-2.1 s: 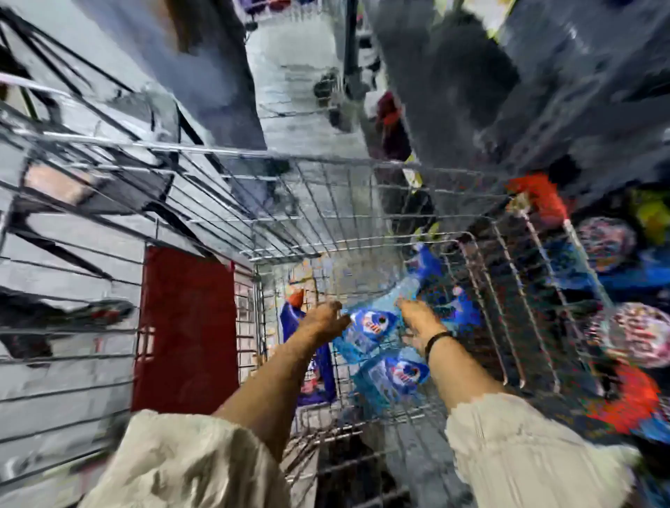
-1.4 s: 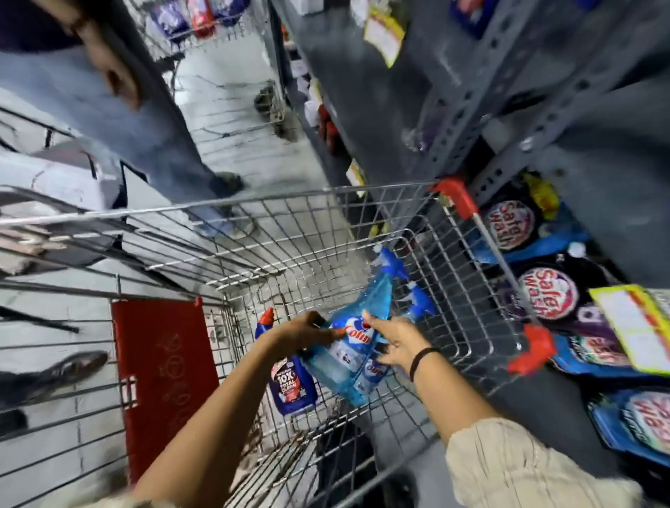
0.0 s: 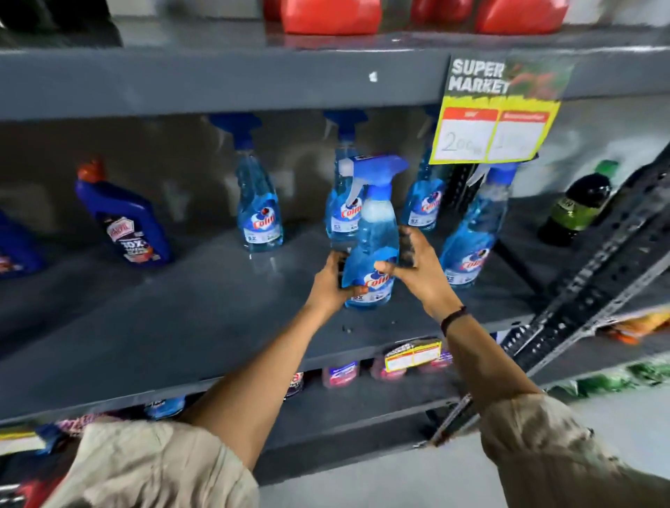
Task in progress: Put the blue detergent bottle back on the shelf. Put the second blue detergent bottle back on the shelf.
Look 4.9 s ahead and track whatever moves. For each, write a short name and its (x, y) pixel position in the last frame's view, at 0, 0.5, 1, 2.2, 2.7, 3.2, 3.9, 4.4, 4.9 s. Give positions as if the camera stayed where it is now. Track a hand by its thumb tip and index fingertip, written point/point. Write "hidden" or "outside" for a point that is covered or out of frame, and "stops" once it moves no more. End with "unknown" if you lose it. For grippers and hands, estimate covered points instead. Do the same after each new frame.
light blue Colin spray bottle: hidden hidden hidden outside outside (179, 353) (263, 260) (257, 264) (257, 264)
left hand: (373, 293)/(349, 266) (354, 290)/(338, 263) outside outside outside (185, 418)/(168, 380) (262, 308)/(247, 281) (189, 290)/(196, 286) outside
right hand: (375, 266)/(390, 236) (386, 267)/(418, 240) (53, 438)/(38, 422) outside outside (161, 352)/(175, 311) (249, 260)/(270, 227) (310, 264)/(313, 269) outside

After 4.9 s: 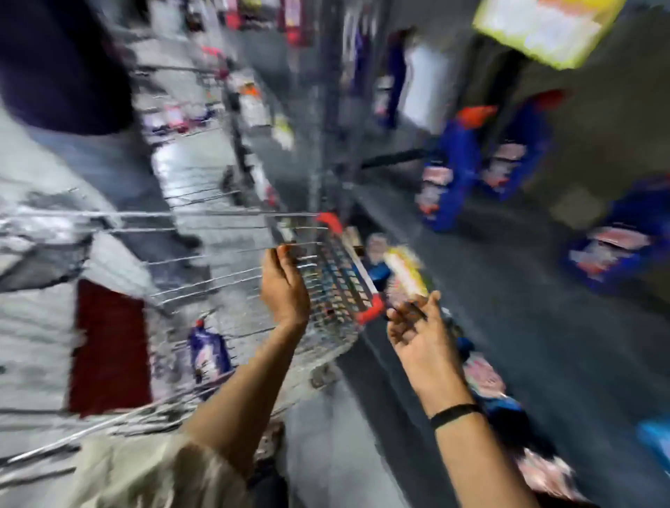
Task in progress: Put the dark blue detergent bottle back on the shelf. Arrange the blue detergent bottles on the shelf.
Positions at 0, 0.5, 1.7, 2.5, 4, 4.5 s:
dark blue Harpic bottle: (208, 356) (204, 353) (232, 304) (546, 270) (565, 271) (565, 271)
left hand: (278, 250)/(291, 258) (185, 340)/(190, 354) (221, 294)/(216, 297) (520, 282)/(531, 241) (550, 374)/(551, 362) (663, 481)/outside
right hand: (431, 293)/(410, 299) (220, 305)/(218, 308) (235, 291)/(239, 291) (541, 295)/(587, 277) (637, 429)/(668, 458) outside

